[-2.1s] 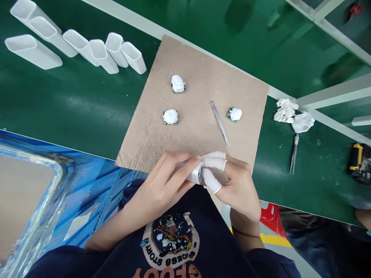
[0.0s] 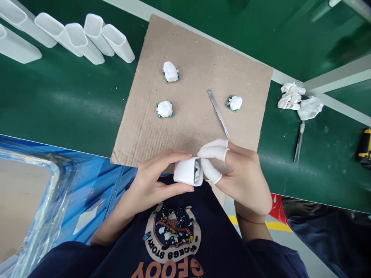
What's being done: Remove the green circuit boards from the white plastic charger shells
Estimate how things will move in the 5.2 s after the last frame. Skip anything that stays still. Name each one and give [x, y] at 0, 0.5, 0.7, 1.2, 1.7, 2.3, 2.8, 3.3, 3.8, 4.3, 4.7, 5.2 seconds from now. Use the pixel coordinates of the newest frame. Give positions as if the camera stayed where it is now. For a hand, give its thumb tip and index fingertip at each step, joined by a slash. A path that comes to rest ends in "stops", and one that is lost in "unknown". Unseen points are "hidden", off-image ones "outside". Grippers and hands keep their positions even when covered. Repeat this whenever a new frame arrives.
white charger shell with circuit board: [188, 171] [188, 176] [187, 177] [184, 182] [191, 154] [272, 33] [287, 51] stops
white plastic charger shell: [119, 43] [119, 43] [119, 43] [119, 43] [119, 43] [119, 43] [119, 43] [120, 48] [157, 128] [174, 161] [170, 181] [186, 178]
green circuit board with white paste: hidden hidden hidden hidden outside outside outside [202, 153] [199, 153] [201, 161] [199, 174] [204, 199]
left hand: [193, 189]/[192, 158] [194, 191]/[197, 163] [194, 191]/[197, 164] [190, 193]/[195, 169] [190, 166]/[188, 141] [82, 104]/[97, 108] [96, 91]/[107, 104] [120, 47]/[124, 41] [152, 138]/[159, 139] [171, 163]/[176, 148] [187, 182]/[173, 177] [183, 181]/[190, 156]
right hand: [206, 158]/[195, 162] [206, 162]/[203, 171] [204, 162]/[203, 172] [197, 164]/[200, 174] [192, 167]/[188, 144] [255, 25]/[263, 18] [222, 5]/[221, 12] [205, 152]/[194, 141] [201, 156]/[194, 142] [203, 163]/[201, 152] [217, 180]/[206, 157] [211, 204]/[226, 184]

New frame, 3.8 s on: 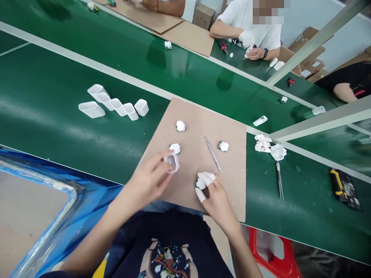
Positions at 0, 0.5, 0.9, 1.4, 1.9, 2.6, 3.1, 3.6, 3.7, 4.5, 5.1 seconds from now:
white plastic charger shell: [172, 162] [179, 190] [177, 205] [190, 202] [189, 204] [187, 203] [192, 198] [195, 200] [193, 198] [191, 207] [189, 207]
green circuit board with white paste: [200, 182] [202, 185] [202, 188] [205, 200] [196, 204] [193, 200] [194, 195] [196, 194] [194, 192] [196, 199] hidden
left hand: [169, 169]/[174, 169] [176, 191]/[183, 178] [191, 207]/[181, 200] [187, 206]/[195, 182] [189, 211]/[196, 188] [187, 208]/[196, 185] [193, 204]/[199, 183] [193, 203]/[201, 184] [193, 202]/[200, 182] [196, 228]/[210, 189] [193, 227]/[209, 195]
right hand: [200, 187]/[195, 175] [202, 192]/[201, 181] [212, 200]/[205, 184] [209, 218]/[218, 198] [198, 224]/[206, 203] [192, 216]/[195, 199] [191, 223]/[195, 200] [204, 214]/[212, 191] [207, 206]/[211, 192] [206, 213]/[204, 207] [202, 213]/[201, 214]

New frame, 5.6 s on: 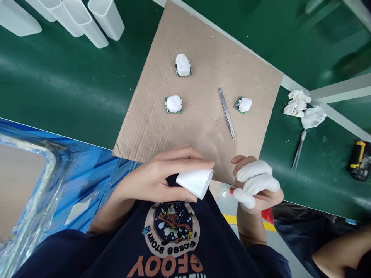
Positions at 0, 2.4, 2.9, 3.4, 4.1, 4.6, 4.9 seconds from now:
white plastic charger shell: [195, 182] [201, 169] [204, 163] [204, 158] [205, 169] [203, 169] [202, 162]
green circuit board with white paste: hidden [200, 167] [201, 161] [202, 156] [207, 166] [207, 167] [213, 158]
left hand: [201, 203]/[223, 166] [203, 189]/[193, 154] [206, 178]/[192, 152] [210, 177]/[186, 154] [199, 180]/[203, 152] [203, 182]/[200, 150] [205, 172]/[198, 134]
right hand: [231, 186]/[241, 194] [221, 191]/[210, 158] unknown

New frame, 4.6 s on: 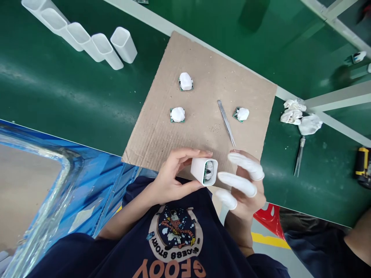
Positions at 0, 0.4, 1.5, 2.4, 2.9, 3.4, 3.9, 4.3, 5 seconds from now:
white plastic charger shell: [205, 171] [208, 162] outside stops
white plastic charger shell: [107, 51] [107, 51] [107, 68] [184, 152] [181, 179] [195, 169] [194, 176] [195, 178] [197, 176]
green circuit board with white paste: [208, 171] [214, 163] hidden hidden hidden hidden hidden hidden hidden
green circuit board with white paste: hidden outside outside [207, 141] [223, 183] [234, 169] [204, 191] [199, 187] [197, 179]
left hand: [205, 186]/[202, 155] [207, 176]/[200, 141] [102, 72]/[118, 81] [182, 158]/[189, 142] [194, 184]/[186, 164] [195, 183]/[206, 154] [192, 181]/[199, 160] [195, 183]/[203, 160] [193, 180]/[201, 157]

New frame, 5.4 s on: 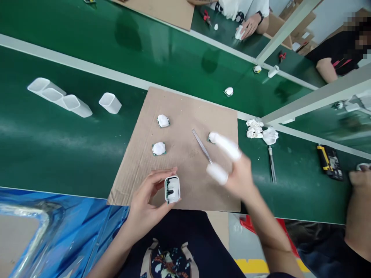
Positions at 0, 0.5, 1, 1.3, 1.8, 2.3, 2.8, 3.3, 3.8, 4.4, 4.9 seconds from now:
white plastic charger shell: [172, 190] [148, 161] [145, 191] [166, 199] [175, 203] [176, 201] [175, 196] [177, 193] [177, 209] [179, 207] [181, 208]
green circuit board with white paste: [172, 190] [158, 169] [163, 195] [177, 202] [181, 203] [180, 201] [181, 195] [187, 196] [190, 209] [187, 206] [181, 184]
green circuit board with white paste: [229, 92] [217, 95] [180, 127] stops
left hand: [177, 194]/[174, 175] [164, 176]/[157, 157] [166, 195]/[161, 173] [174, 196]/[179, 184] [182, 204]/[183, 190] [178, 197]/[178, 194] [177, 191]/[176, 190] [181, 193]/[185, 191] [184, 210]/[189, 194] [181, 203]/[188, 192] [182, 194]/[179, 176]
right hand: [204, 160]/[211, 131] [212, 93]/[211, 91] [174, 187]/[174, 140] [174, 218]/[172, 173] [177, 214]/[176, 182] [178, 209]/[181, 196] [178, 197]/[179, 188] [184, 201]/[184, 187] [196, 222]/[188, 220] [192, 213]/[202, 215] [200, 180]/[201, 186]

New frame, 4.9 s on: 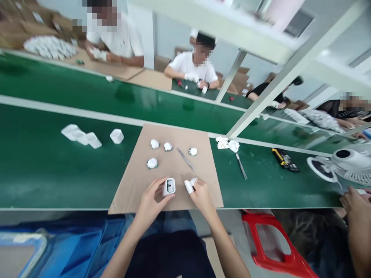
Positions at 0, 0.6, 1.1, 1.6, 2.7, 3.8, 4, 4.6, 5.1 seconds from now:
white plastic charger shell: [169, 186] [172, 195] [202, 128] [202, 110] [202, 110] [202, 110] [202, 110] hidden hidden
white plastic charger shell: [117, 136] [117, 136] [117, 136] [117, 136] [134, 176] [164, 176] [165, 176] [166, 176] [168, 174]
green circuit board with white paste: [155, 144] [155, 144] [155, 144] [155, 144] [166, 164] [165, 168] [166, 167] [164, 169] [165, 165]
left hand: [172, 193]/[169, 180] [173, 194]/[173, 180] [127, 156]/[125, 153] [112, 144]/[114, 139] [152, 180]/[141, 169] [162, 186]/[169, 162] [162, 187]/[171, 162] [162, 186]/[171, 162] [165, 184]/[171, 160]
right hand: [185, 181]/[188, 189] [172, 196]/[171, 179] [192, 131]/[193, 127] [184, 127]/[184, 119] [169, 172]/[168, 156] [164, 186]/[167, 157] [167, 184]/[170, 158] [162, 188]/[169, 159] [162, 190]/[168, 158]

